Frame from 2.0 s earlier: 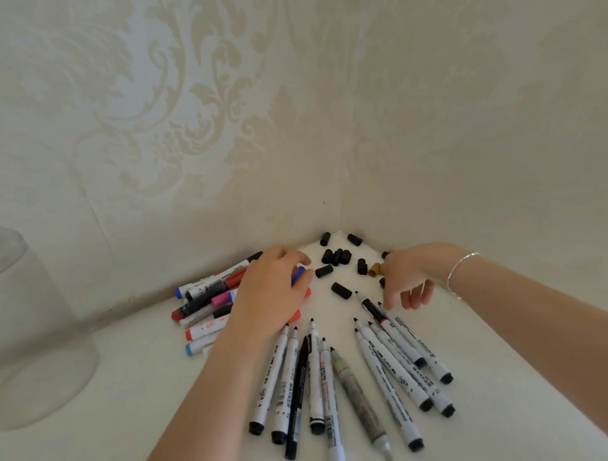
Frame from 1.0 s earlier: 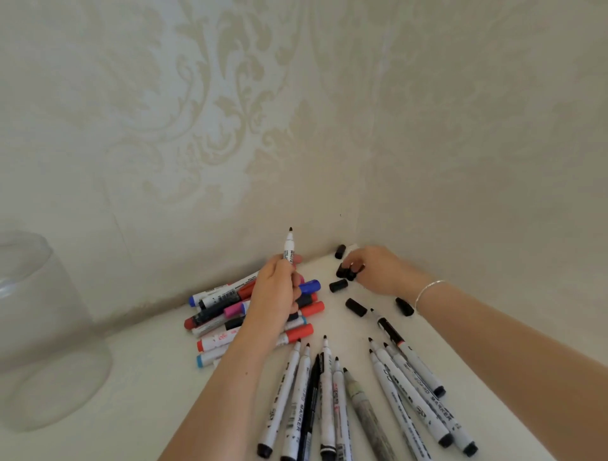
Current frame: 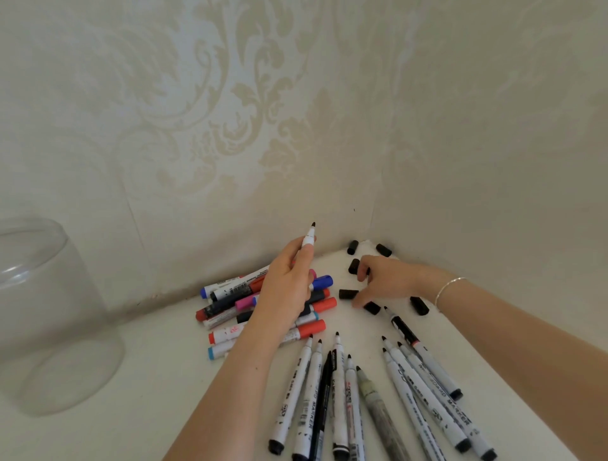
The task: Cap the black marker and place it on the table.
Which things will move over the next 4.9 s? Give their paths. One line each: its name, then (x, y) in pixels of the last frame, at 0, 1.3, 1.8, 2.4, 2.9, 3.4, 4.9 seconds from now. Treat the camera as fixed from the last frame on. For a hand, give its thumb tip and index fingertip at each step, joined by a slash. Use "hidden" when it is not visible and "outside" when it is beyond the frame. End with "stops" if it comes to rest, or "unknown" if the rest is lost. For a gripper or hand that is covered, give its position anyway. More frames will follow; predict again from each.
white marker with black end: (307, 243) (320, 256) (302, 253) (277, 268) (248, 276) stops
white marker with black label: (423, 353) (423, 353) (423, 353) (423, 353) (390, 261) (299, 241) (317, 246)
black marker cap: (371, 307) (332, 242) (311, 239) (299, 263) (283, 261) hidden hidden
black marker cap: (366, 268) (366, 268) (366, 268) (366, 268) (366, 268) (366, 268) (351, 207)
left hand: (308, 240)/(321, 241) (324, 250)/(335, 249) (308, 243)/(323, 248) (266, 266)/(279, 250) (341, 260)/(334, 241) (305, 244)/(311, 230) (318, 249)/(330, 235)
right hand: (350, 303)/(357, 281) (332, 234)/(331, 232) (307, 228)/(309, 232) (397, 321)/(410, 311) (382, 236)/(398, 225) (398, 239)/(385, 235) (353, 197)/(344, 193)

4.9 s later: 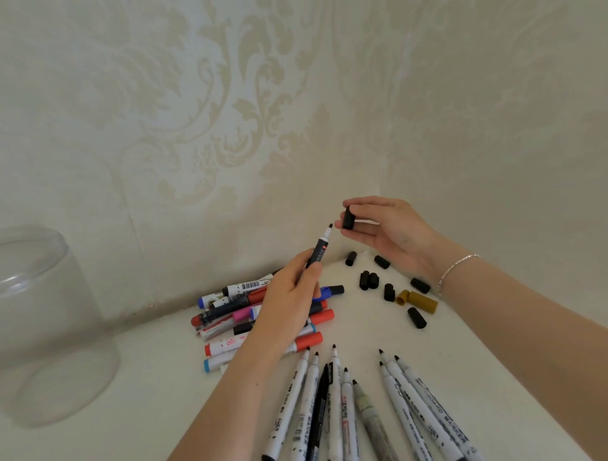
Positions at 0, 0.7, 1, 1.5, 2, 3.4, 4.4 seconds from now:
white marker with black label: (314, 259) (304, 253) (313, 258) (311, 257) (296, 260) (320, 287) (271, 250)
white marker with black end: (288, 405) (288, 405) (288, 405) (288, 405) (288, 405) (326, 345) (316, 273)
black marker cap: (349, 220) (345, 235) (347, 217) (330, 226) (309, 238) (390, 262) (349, 247)
left hand: (316, 261)/(328, 247) (305, 256)/(319, 247) (315, 262)/(331, 252) (313, 260)/(327, 247) (301, 258)/(308, 252) (335, 335)/(325, 317) (319, 259)/(291, 272)
right hand: (351, 210)/(342, 206) (344, 225)/(346, 226) (352, 211)/(345, 210) (334, 220)/(325, 215) (310, 236)/(304, 227) (388, 257)/(393, 250) (346, 235)/(351, 239)

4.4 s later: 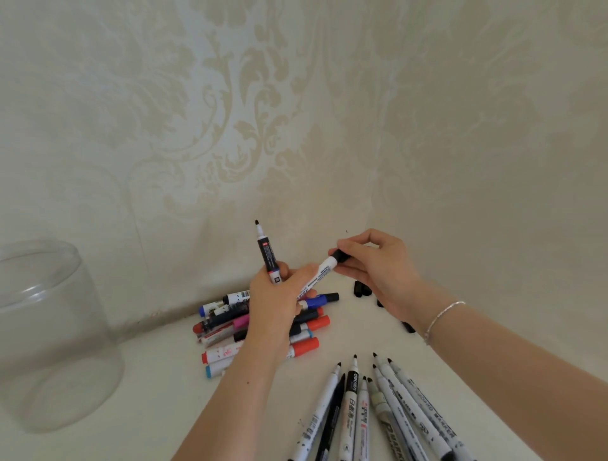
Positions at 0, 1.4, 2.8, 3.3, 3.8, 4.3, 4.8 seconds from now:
white marker with black label: (270, 259) (294, 273) (302, 273) (301, 272) (314, 275) (367, 321) (423, 323)
white marker with black end: (312, 279) (243, 320) stops
black marker cap: (341, 255) hidden hidden hidden hidden (301, 304) (301, 304)
black marker cap: (367, 289) (367, 289) (332, 235) (315, 247) (332, 254) (404, 289) (456, 323)
left hand: (314, 267)/(288, 279) (300, 277)/(294, 285) (309, 273)/(303, 281) (306, 272)/(303, 275) (323, 272)/(317, 257) (377, 330)/(367, 339) (451, 372)/(410, 337)
right hand: (339, 244)/(344, 247) (371, 286)/(369, 278) (332, 236)/(332, 229) (315, 252)/(320, 246) (328, 252)/(340, 248) (401, 277)/(409, 276) (454, 309)/(454, 307)

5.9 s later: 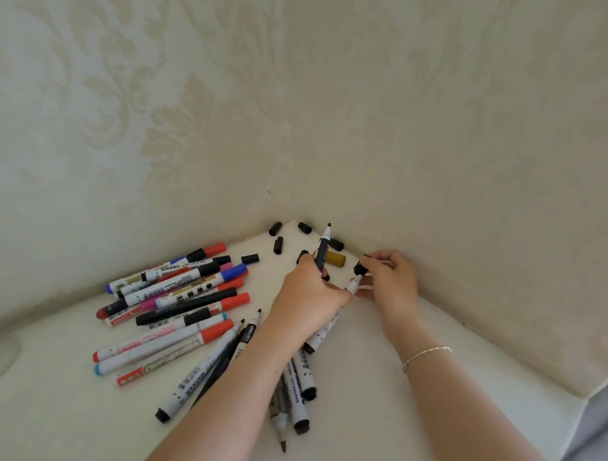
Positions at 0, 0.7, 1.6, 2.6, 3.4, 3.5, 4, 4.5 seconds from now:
white marker with black label: (321, 256) (313, 251) (295, 254) (150, 245) (192, 252) (196, 252) (202, 239) (201, 244)
white marker with black end: (333, 316) (334, 305) (330, 280) (170, 270) (130, 274) (130, 274) hidden hidden
black marker cap: (361, 268) (354, 265) (352, 261) (207, 260) hidden hidden hidden hidden
black marker cap: (335, 244) (335, 244) (335, 244) hidden (328, 236) (321, 232) (280, 216) (262, 220)
left hand: (347, 284)/(328, 272) (344, 276)/(323, 272) (335, 266)/(311, 275) (171, 276)/(148, 265) (227, 251)/(218, 272) (230, 253)/(225, 275) (233, 239)/(230, 272) (239, 238)/(235, 272)
right hand: (363, 259)/(364, 259) (352, 261)/(352, 257) (349, 253)/(359, 260) (330, 244)/(327, 241) (330, 236)/(324, 234) (321, 233)/(314, 232) (280, 212)/(266, 208) (270, 224)/(260, 213)

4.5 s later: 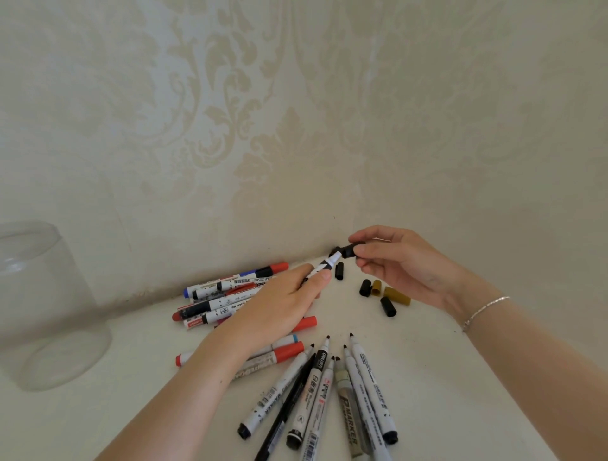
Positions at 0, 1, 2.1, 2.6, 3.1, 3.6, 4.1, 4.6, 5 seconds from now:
white marker with black label: (316, 272) (313, 273) (266, 289) (248, 289) (248, 289) hidden hidden hidden hidden
white marker with black end: (372, 388) (372, 388) (379, 374) (345, 271) (314, 258) (308, 264) (311, 264) (304, 257) (303, 257)
black marker cap: (351, 250) (334, 258) (293, 280) (294, 279) hidden hidden hidden hidden hidden
black marker cap: (366, 287) (366, 287) (366, 287) (364, 288) (362, 288) (350, 244) (341, 246) (341, 250) (345, 243)
left hand: (330, 265)/(320, 297) (329, 269)/(330, 282) (268, 287)/(274, 274) (366, 286)/(369, 275) (315, 252)/(325, 255) (311, 261)/(321, 251) (314, 262)/(329, 253) (310, 255)/(320, 244) (311, 253)/(319, 242)
right hand: (356, 253)/(347, 242) (337, 256)/(332, 248) (365, 354)/(365, 342) (343, 263)/(365, 260) (362, 285)/(357, 283) (351, 243)/(341, 241) (342, 245)/(336, 241) (340, 243)/(334, 240) (337, 243)/(327, 239)

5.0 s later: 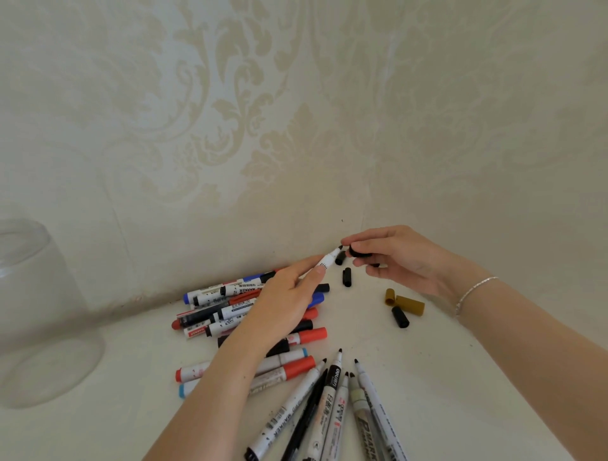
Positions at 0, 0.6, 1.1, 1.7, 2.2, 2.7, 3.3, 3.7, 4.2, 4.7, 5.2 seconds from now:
white marker with black end: (318, 266) (318, 272) (308, 277) (259, 286) (247, 292) (231, 301) stops
slim black marker: (305, 416) (305, 416) (305, 416) (305, 416) (305, 416) (305, 416) (305, 416) (302, 446) (339, 305) (334, 306) (320, 301)
black marker cap: (360, 251) (341, 255) (331, 264) (283, 280) hidden hidden (282, 285) stops
slim black cap with clip: (347, 277) (347, 277) (347, 277) (347, 277) (347, 277) (342, 260) (362, 279) (368, 289) (364, 278) (346, 289) (334, 289)
left hand: (325, 262)/(332, 249) (324, 265)/(336, 256) (318, 267)/(327, 268) (255, 279)/(260, 268) (278, 273)/(280, 254) (312, 297)/(315, 294) (304, 374)/(306, 369) (331, 368)/(318, 358) (341, 311)/(339, 323) (335, 305)/(335, 314) (330, 298)/(324, 307)
right hand: (351, 250)/(341, 246) (341, 246)/(335, 246) (333, 256)/(327, 257) (396, 280)/(386, 277) (369, 277)/(357, 271) (349, 267)/(345, 257) (359, 279)/(357, 263) (365, 289)/(363, 274) (365, 269)/(362, 261) (348, 279)/(351, 270) (339, 275)/(340, 278)

